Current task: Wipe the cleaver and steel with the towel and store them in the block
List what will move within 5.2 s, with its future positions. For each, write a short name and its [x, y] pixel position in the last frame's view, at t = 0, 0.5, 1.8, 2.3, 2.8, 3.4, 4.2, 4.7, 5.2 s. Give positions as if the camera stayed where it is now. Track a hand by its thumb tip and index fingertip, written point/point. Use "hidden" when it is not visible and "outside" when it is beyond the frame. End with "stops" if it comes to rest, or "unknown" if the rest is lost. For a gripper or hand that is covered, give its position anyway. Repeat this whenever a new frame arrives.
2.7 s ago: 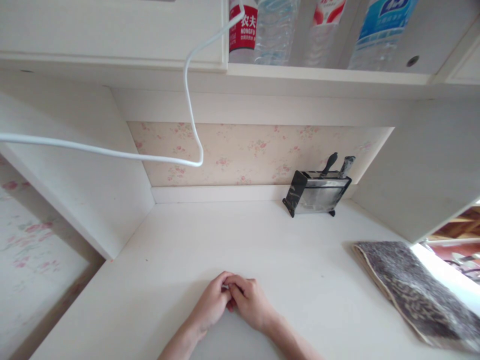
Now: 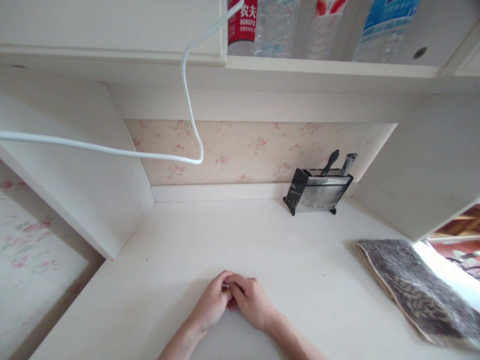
black and metal knife block: [319, 192] [319, 192] [319, 192] [319, 192] [319, 192] [319, 192] [322, 190] [318, 195] [278, 189]
left hand: [233, 296]/[240, 286] [233, 295]/[241, 286] [237, 291]/[244, 286] [238, 291]/[243, 286] [237, 293]/[241, 287] [239, 302]/[243, 291] [316, 205]/[314, 193] unknown
right hand: [231, 284]/[222, 292] [231, 283]/[222, 291] [234, 280]/[225, 291] [234, 281]/[226, 293] [232, 282]/[225, 293] [308, 279]/[313, 301] [343, 186]/[354, 181] [338, 187]/[339, 182] [301, 186]/[302, 177]

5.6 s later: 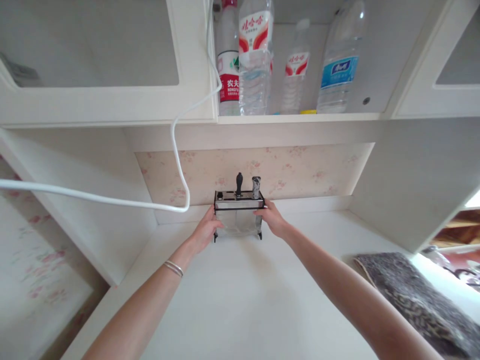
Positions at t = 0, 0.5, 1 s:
left hand: [223, 226]/[224, 203] [216, 214]/[213, 201] [239, 181]/[236, 178]
right hand: [256, 211]/[254, 201] [259, 217]/[259, 202] [257, 287]/[253, 285]

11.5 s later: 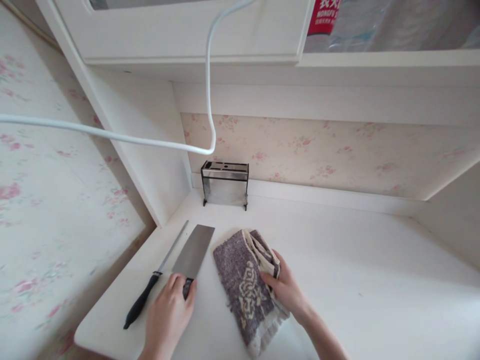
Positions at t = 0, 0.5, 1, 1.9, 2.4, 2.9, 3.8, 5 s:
steel cleaver: [191, 259] [190, 259] [192, 269] [192, 269] [192, 269] [192, 269] [185, 262] [239, 255]
gray-brown patterned towel: [247, 285] [245, 288] [236, 298] [236, 298] [236, 298] [236, 298] [223, 297] [344, 273]
left hand: [192, 282]/[187, 287] [191, 282]/[183, 286] [213, 305]/[200, 321] [267, 341]/outside [269, 343]/outside [268, 347]/outside [186, 295]/[178, 295] [239, 294]/[236, 300]
right hand: [261, 273]/[266, 249] [263, 275]/[266, 254] [283, 314]/[279, 292] [299, 333]/[292, 336] [299, 334]/[292, 337] [299, 333]/[293, 337] [233, 282]/[243, 276] [340, 273]/[344, 258]

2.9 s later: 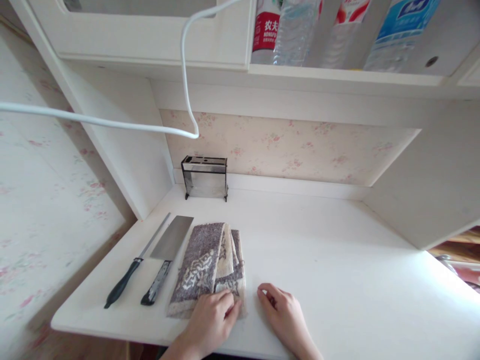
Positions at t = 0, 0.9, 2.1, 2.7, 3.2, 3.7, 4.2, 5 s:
steel cleaver: [170, 247] [164, 245] [211, 232] [243, 234] [240, 253] [221, 249] [246, 218] [231, 264]
gray-brown patterned towel: [210, 268] [199, 270] [291, 236] [259, 248] [262, 237] [310, 228] [241, 251] [300, 217]
left hand: [235, 303]/[230, 318] [165, 273]/[158, 275] [210, 262]/[209, 269] [241, 281]/[241, 272] [240, 293]/[241, 287] [214, 301]/[210, 292] [219, 276]/[225, 297] [202, 285]/[206, 306]
right hand: [262, 290]/[258, 296] [209, 260]/[218, 255] [291, 238]/[297, 229] [259, 248]/[253, 247] [260, 235]/[259, 233] [311, 224]/[303, 218] [248, 262]/[246, 248] [299, 215]/[294, 213]

